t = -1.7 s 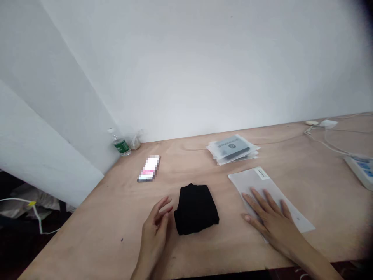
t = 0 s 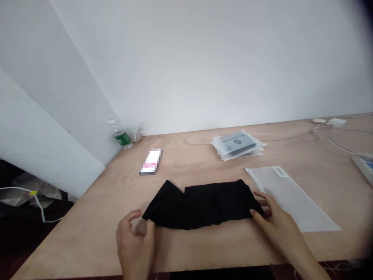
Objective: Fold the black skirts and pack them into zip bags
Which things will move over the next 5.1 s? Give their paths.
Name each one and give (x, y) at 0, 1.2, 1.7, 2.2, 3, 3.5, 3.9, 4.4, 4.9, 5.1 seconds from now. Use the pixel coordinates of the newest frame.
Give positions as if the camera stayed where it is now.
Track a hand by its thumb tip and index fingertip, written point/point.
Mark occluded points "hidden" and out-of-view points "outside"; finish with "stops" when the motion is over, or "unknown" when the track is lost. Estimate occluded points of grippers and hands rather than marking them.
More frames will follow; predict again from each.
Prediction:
black fabric garment: (204, 205) (210, 217) (207, 219) (214, 234) (214, 228) (213, 206) (211, 203) (208, 206) stops
left hand: (148, 216)/(141, 213) (150, 257)/(156, 253) (148, 249)/(154, 250) (192, 205)/(188, 191) (188, 180)/(186, 173) (190, 164)/(189, 160) (164, 232)/(169, 228) (154, 245)/(157, 237) (153, 240)/(155, 239) (144, 262)/(152, 260)
right hand: (254, 207)/(254, 192) (283, 230)/(286, 246) (275, 244)/(262, 242) (249, 200)/(246, 188) (232, 174)/(229, 167) (234, 159)/(233, 160) (238, 239)/(226, 213) (230, 244)/(221, 215) unknown

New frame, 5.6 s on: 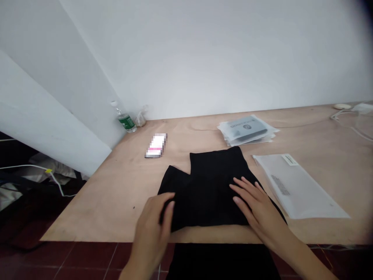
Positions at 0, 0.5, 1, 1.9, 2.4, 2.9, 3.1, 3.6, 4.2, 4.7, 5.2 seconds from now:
black fabric garment: (212, 192) (220, 217) stops
black fabric garment: hidden hidden hidden hidden hidden hidden hidden (212, 162) (215, 190) (212, 174) (211, 178)
frosted Rockbros zip bag: (247, 127) (247, 127) (247, 127) (247, 126) (229, 201) (229, 207) (211, 194) (223, 166) (229, 193) (260, 176) (300, 181)
left hand: (171, 206)/(174, 195) (199, 211)/(192, 184) (227, 180)/(214, 160) (220, 171)/(209, 156) (203, 151)/(204, 154) (211, 162)/(208, 171) (196, 157)/(194, 166) (182, 165)/(187, 169) (219, 187)/(222, 182) (206, 171)/(201, 168) (201, 179)/(203, 171)
right hand: (236, 202)/(227, 187) (237, 204)/(239, 180) (238, 160)/(238, 151) (252, 134)/(249, 138) (240, 179)/(238, 178) (218, 166)/(223, 175) (232, 174)/(238, 183) (249, 165)/(237, 161) (234, 187)/(227, 180) (285, 173)/(276, 172) (298, 176)/(301, 166)

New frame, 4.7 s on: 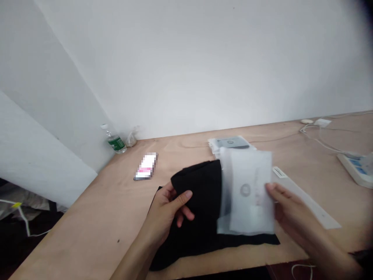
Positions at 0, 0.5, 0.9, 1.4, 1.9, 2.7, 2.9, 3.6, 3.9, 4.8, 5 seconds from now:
black fabric garment: (199, 194) (200, 198) (203, 198) (213, 203) (213, 212) (205, 206) (200, 205) (208, 198) (208, 196) (208, 197) (209, 213)
frosted Rockbros zip bag: (245, 191) (284, 193) (296, 191) stops
left hand: (193, 192)/(190, 189) (190, 201)/(191, 192) (195, 201)/(197, 197) (214, 203)/(205, 183) (202, 197)/(195, 180) (160, 213)/(149, 204) (150, 216)/(143, 206) (183, 176)/(185, 181) (183, 171)/(182, 179) (168, 201)/(170, 201) (154, 244)/(159, 240)
right hand: (266, 187)/(259, 186) (280, 188)/(282, 178) (260, 196)/(257, 184) (218, 202)/(216, 187) (224, 204)/(219, 189) (243, 196)/(237, 178) (244, 194)/(241, 178) (231, 165)/(231, 170) (230, 166)/(233, 171) (247, 191)/(246, 193) (270, 207)/(272, 221)

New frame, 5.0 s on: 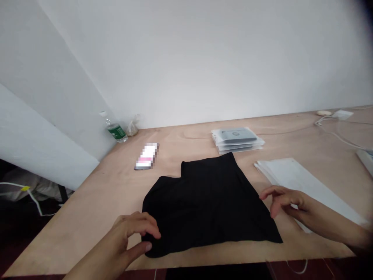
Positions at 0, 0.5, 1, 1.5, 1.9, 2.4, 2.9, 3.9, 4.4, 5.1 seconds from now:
frosted Rockbros zip bag: (237, 135) (237, 135) (237, 135) (237, 135) (237, 135) (237, 135) (237, 135) (237, 135) (231, 140) (227, 242)
left hand: (150, 237)/(155, 233) (146, 226)/(147, 213) (151, 187)/(151, 184) (161, 182)/(160, 177) (155, 175)/(156, 173) (182, 213)/(172, 188) (195, 179)/(195, 167) (182, 192)/(172, 174) (179, 199)/(170, 178) (208, 182)/(207, 192)
right hand: (276, 205)/(276, 219) (224, 227)/(221, 196) (216, 222)/(214, 196) (216, 222)/(214, 196) unknown

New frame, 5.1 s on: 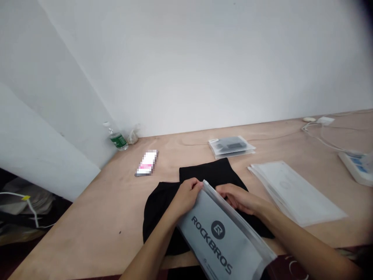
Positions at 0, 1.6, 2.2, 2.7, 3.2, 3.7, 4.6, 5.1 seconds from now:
black fabric garment: hidden (207, 203) (204, 202) (203, 194) (202, 199) (205, 202) (218, 206) (204, 206)
frosted Rockbros zip bag: (221, 235) (215, 206) (219, 195) (297, 185) (297, 186) stops
left hand: (205, 184)/(204, 193) (202, 202)/(203, 191) (201, 191)/(196, 193) (187, 203)/(195, 197) (183, 212)/(194, 204) (191, 208)/(196, 190) (200, 218)/(202, 204) (155, 218)/(144, 218)

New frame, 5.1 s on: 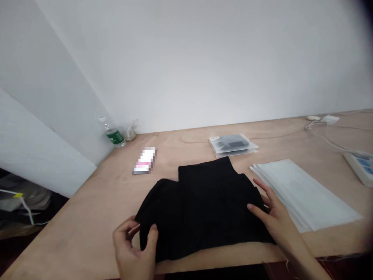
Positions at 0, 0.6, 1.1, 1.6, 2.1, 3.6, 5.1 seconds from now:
black fabric garment: (204, 208) (207, 205) (209, 199) (207, 194) (205, 194) (201, 210) (210, 208)
left hand: (151, 222)/(139, 222) (183, 191)/(192, 191) (189, 180)/(192, 174) (182, 167)/(180, 163) (181, 171)/(181, 170) (138, 212)/(142, 206) (202, 198)/(195, 180)
right hand: (249, 200)/(254, 179) (247, 185)/(238, 180) (252, 188)/(237, 183) (230, 165)/(230, 163) (236, 171)/(239, 171) (220, 232)/(216, 198) (232, 149)/(232, 148)

